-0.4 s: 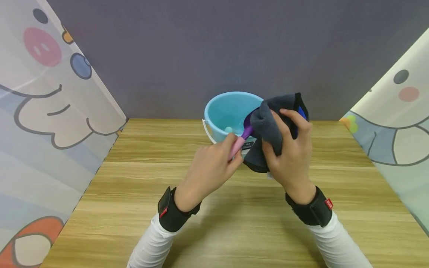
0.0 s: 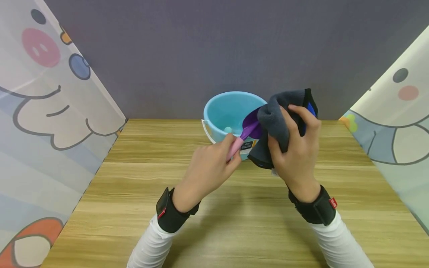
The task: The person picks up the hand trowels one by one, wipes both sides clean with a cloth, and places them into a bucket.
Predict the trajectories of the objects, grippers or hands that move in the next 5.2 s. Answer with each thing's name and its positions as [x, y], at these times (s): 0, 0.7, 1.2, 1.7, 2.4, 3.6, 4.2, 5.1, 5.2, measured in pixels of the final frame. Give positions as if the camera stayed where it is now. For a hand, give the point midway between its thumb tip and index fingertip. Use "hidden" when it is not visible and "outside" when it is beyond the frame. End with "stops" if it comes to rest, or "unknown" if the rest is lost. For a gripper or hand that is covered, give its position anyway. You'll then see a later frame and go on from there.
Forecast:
purple hand trowel with pink handle: [247, 132] [245, 130] [242, 128] [236, 123] [230, 118] [230, 134] [229, 146] [238, 146] [238, 146]
gray and blue cleaning cloth: [284, 124] [288, 121] [290, 121] [289, 121] [291, 120] [261, 134] [262, 136] [269, 135] [269, 136]
left hand: [232, 153] [234, 147] [233, 142] [225, 141] [219, 132] [229, 137] [236, 144] [240, 145] [241, 146]
right hand: [279, 119] [284, 117] [286, 116] [283, 116] [289, 115] [255, 140] [253, 141] [258, 140] [260, 141]

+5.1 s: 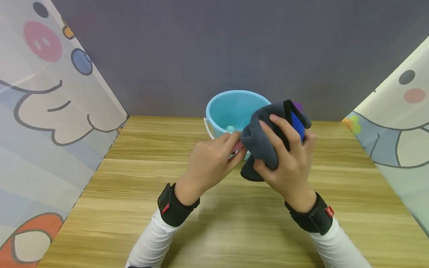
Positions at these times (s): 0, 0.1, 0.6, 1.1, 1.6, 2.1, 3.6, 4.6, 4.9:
purple hand trowel with pink handle: [241, 145] [241, 146] [248, 141] [248, 138] [250, 134] [253, 132] [256, 125] [243, 115] [228, 100]
gray and blue cleaning cloth: [273, 136] [273, 136] [282, 132] [281, 130] [283, 126] [284, 124] [307, 113] [308, 115] [303, 116]
left hand: [243, 145] [244, 145] [250, 142] [248, 142] [248, 139] [247, 137] [242, 136] [220, 125] [213, 110]
right hand: [262, 140] [264, 141] [272, 135] [271, 133] [273, 128] [275, 126] [307, 106] [308, 104] [301, 105]

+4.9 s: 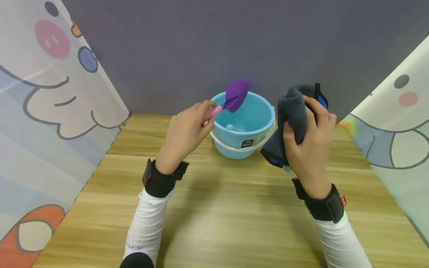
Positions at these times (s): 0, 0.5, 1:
purple hand trowel with pink handle: [227, 103] [230, 116] hidden
left hand: [213, 112] [226, 115] [234, 120]

